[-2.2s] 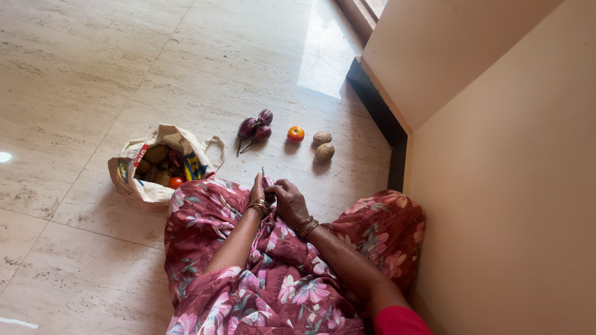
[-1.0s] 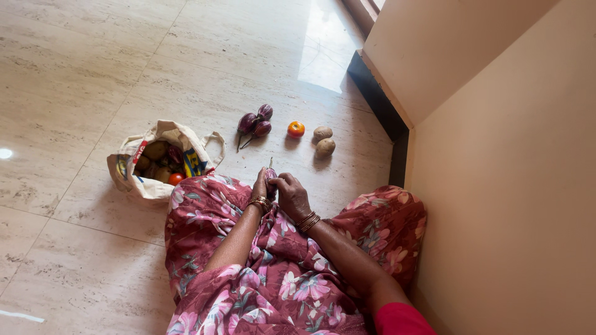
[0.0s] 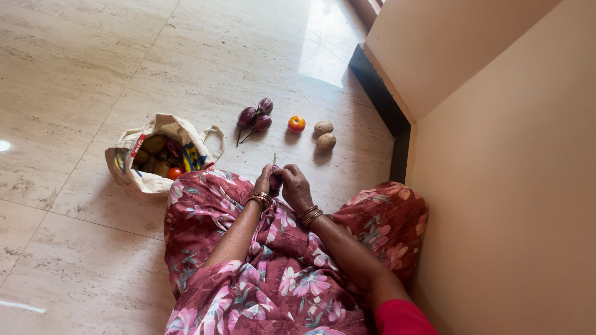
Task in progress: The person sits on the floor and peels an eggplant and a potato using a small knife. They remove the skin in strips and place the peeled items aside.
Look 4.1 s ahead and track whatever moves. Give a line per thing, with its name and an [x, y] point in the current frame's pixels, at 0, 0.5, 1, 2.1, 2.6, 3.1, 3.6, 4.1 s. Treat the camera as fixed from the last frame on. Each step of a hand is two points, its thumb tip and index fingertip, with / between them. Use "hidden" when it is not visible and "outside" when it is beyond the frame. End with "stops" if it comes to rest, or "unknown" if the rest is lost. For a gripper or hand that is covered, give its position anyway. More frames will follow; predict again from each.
purple striped eggplant: [275, 179] [273, 178] [273, 177] [276, 184] [273, 185] [271, 182] [274, 190] [283, 188]
left hand: [267, 161]/[275, 173] [264, 163]/[273, 175] [264, 164]/[273, 173] [267, 168]/[275, 172] [266, 169]/[272, 172] [258, 167]/[267, 171] [265, 172]/[272, 174] [280, 170]/[287, 173]
right hand: [284, 177]/[277, 171] [279, 178]/[274, 172] [281, 172]/[278, 168] [284, 171]/[280, 166] [280, 173]/[278, 166] [278, 174]/[275, 169] [284, 174]/[280, 169] [294, 165]/[289, 157]

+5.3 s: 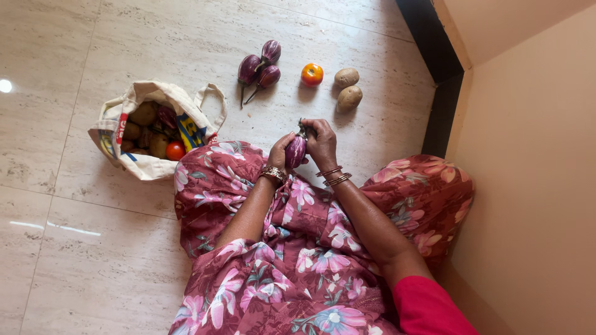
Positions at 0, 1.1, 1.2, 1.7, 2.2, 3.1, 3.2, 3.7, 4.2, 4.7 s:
purple striped eggplant: [295, 151] [300, 151] [301, 152] [262, 90] [255, 79] [242, 90] stops
light brown potato: [158, 145] [158, 145] [158, 145] [158, 145] [158, 145] [152, 127] [151, 125] [260, 125] [276, 134] [276, 139]
small dark scraping tool: [304, 128] [305, 132] [309, 131] [305, 130] [305, 126] [298, 129] [301, 127] [303, 119] [280, 133] [278, 131]
left hand: [291, 133]/[299, 134] [296, 133]/[299, 135] [299, 135]/[300, 137] [274, 89]/[247, 86] [276, 82]/[243, 66] [175, 125]/[159, 121] [173, 120]/[152, 116] [257, 103]/[271, 110] [268, 117]/[286, 124] [271, 115]/[288, 123]
right hand: [308, 129]/[304, 123] [305, 133]/[303, 127] [308, 131]/[306, 125] [308, 132]/[304, 125] [308, 129]/[304, 122] [301, 132]/[297, 126] [303, 129]/[299, 122] [304, 126]/[300, 111] [288, 141]/[279, 135] [284, 139]/[278, 133]

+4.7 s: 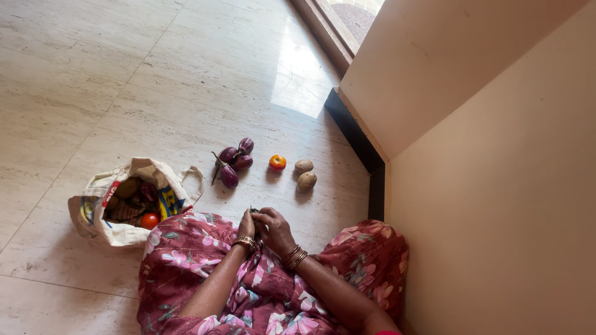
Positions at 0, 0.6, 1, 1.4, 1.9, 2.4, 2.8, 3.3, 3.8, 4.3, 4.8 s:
small dark scraping tool: [255, 213] [258, 220] [262, 216] [268, 214] [271, 214] [266, 217] [261, 222] [261, 220] stops
left hand: [246, 204]/[261, 211] [244, 203]/[257, 212] [248, 203]/[259, 215] [255, 206]/[262, 217] [255, 207]/[262, 214] [255, 203]/[260, 214] [243, 201]/[246, 210] [244, 206]/[252, 214] [250, 207]/[259, 212] stops
right hand: [260, 221]/[255, 215] [262, 221]/[258, 215] [265, 217]/[262, 211] [270, 214]/[266, 209] [271, 215]/[270, 211] [270, 218]/[266, 213] [264, 225]/[259, 219] [265, 221]/[260, 217] [270, 216]/[266, 212] [268, 218]/[263, 214] [268, 220]/[262, 215]

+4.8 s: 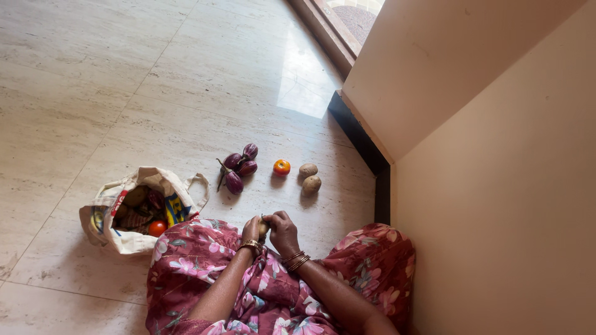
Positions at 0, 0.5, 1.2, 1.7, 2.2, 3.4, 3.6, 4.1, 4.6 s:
left hand: [256, 214]/[262, 219] [254, 214]/[263, 222] [250, 212]/[263, 220] [253, 213]/[263, 221] [261, 218]/[268, 227] [251, 208]/[263, 217] [255, 208]/[265, 219] [243, 207]/[258, 214] [252, 206]/[260, 215]
right hand: [271, 223]/[265, 218] [271, 221]/[267, 214] [265, 226]/[261, 220] [270, 220]/[268, 214] [276, 219]/[273, 215] [264, 225]/[261, 217] [268, 219]/[264, 213] [259, 227]/[257, 220] [269, 218]/[266, 214]

